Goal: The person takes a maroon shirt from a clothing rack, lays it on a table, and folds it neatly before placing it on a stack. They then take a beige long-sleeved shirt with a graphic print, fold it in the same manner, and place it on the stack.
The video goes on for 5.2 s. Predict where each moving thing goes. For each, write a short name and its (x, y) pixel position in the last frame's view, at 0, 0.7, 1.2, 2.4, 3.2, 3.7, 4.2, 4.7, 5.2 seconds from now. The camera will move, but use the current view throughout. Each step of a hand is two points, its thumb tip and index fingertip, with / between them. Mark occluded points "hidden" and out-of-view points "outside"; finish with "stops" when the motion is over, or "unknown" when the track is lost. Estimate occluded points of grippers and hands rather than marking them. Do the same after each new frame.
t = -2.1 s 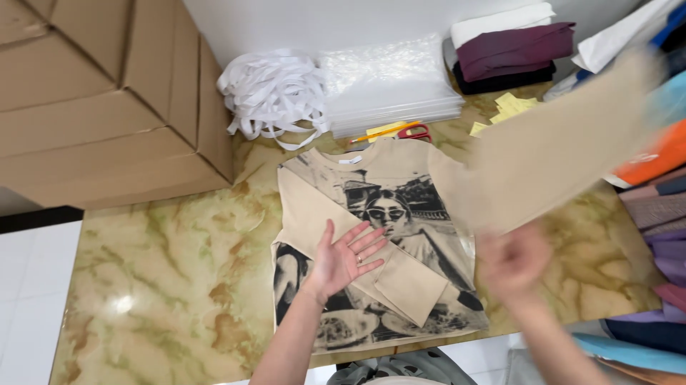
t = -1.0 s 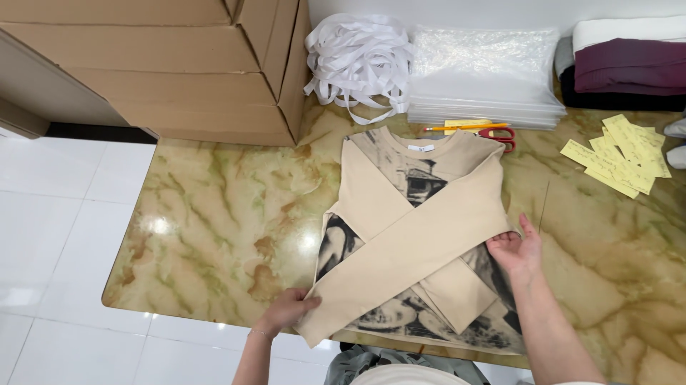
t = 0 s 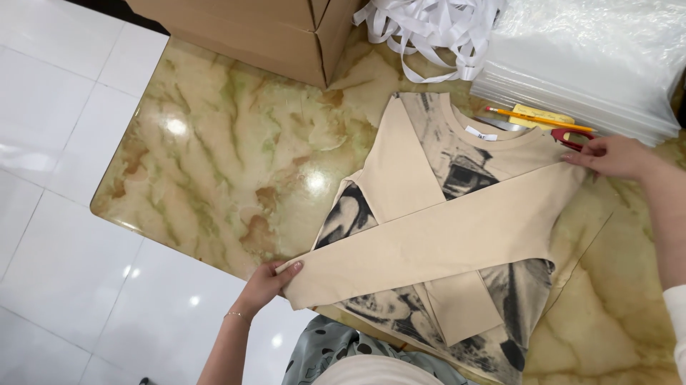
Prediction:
beige long-sleeved graphic shirt: (448, 230) (456, 234) (459, 234) (448, 232) (445, 225) (445, 231) (443, 237) (440, 251) (438, 254)
left hand: (301, 263)/(303, 276) (301, 267)/(298, 282) (373, 250)/(364, 259) (366, 275)/(369, 241) (394, 122)/(387, 115) (378, 133)/(385, 126) (388, 148)/(392, 133) (369, 194)/(363, 189) (368, 189)/(372, 176)
right hand: (560, 156)/(585, 168) (476, 219)/(493, 190) (369, 264)/(370, 241) (405, 279)/(412, 256) (566, 184)/(574, 178) (578, 214)/(582, 204) (542, 219)/(551, 196) (536, 269)/(533, 254) (529, 248)/(537, 236)

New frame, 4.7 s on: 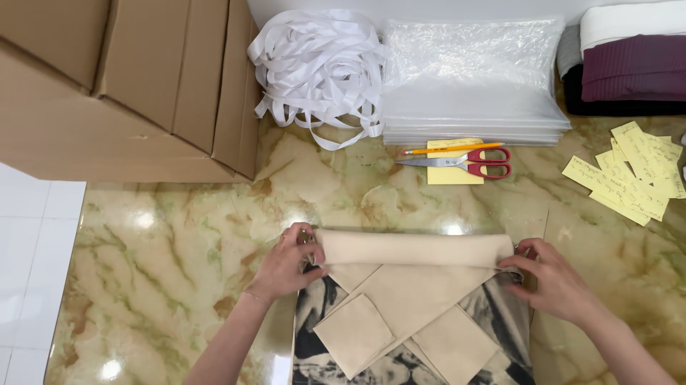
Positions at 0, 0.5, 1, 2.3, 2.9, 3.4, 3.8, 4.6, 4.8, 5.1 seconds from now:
beige long-sleeved graphic shirt: (413, 299) (413, 301) (410, 317) (410, 335) (411, 340) (412, 367) (408, 376) (408, 371) outside outside
left hand: (326, 269)/(319, 264) (325, 261)/(323, 249) (332, 298)/(335, 291) (369, 331)/(369, 297) (332, 334)/(326, 313) outside/(321, 381) (411, 370)/(405, 327) (322, 372)/(300, 349) outside/(299, 372) outside/(397, 368)
right hand: (509, 282)/(501, 268) (495, 261)/(498, 248) (495, 302)/(496, 287) (470, 320)/(461, 298) (496, 335)/(500, 316) outside (409, 345)/(410, 331) outside/(448, 360) outside/(379, 367) (397, 379)/(376, 356)

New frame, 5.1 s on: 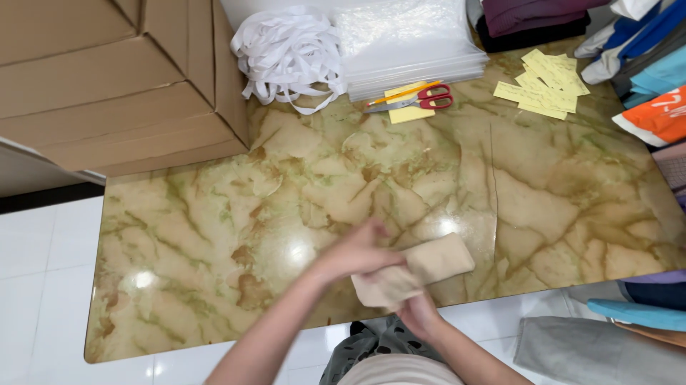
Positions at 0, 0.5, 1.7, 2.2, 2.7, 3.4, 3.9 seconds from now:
beige long-sleeved graphic shirt: (413, 272) (421, 272) (426, 264) (422, 263) (461, 214) outside outside
left hand: (399, 260)/(393, 241) (482, 261)/(476, 259) (407, 264)/(382, 260) (396, 270)/(360, 271) (430, 216)/(406, 214) outside outside
right hand: (401, 272)/(381, 268) (417, 280)/(417, 277) (410, 262)/(406, 236) (438, 247)/(469, 222) (493, 202)/(499, 194) outside outside

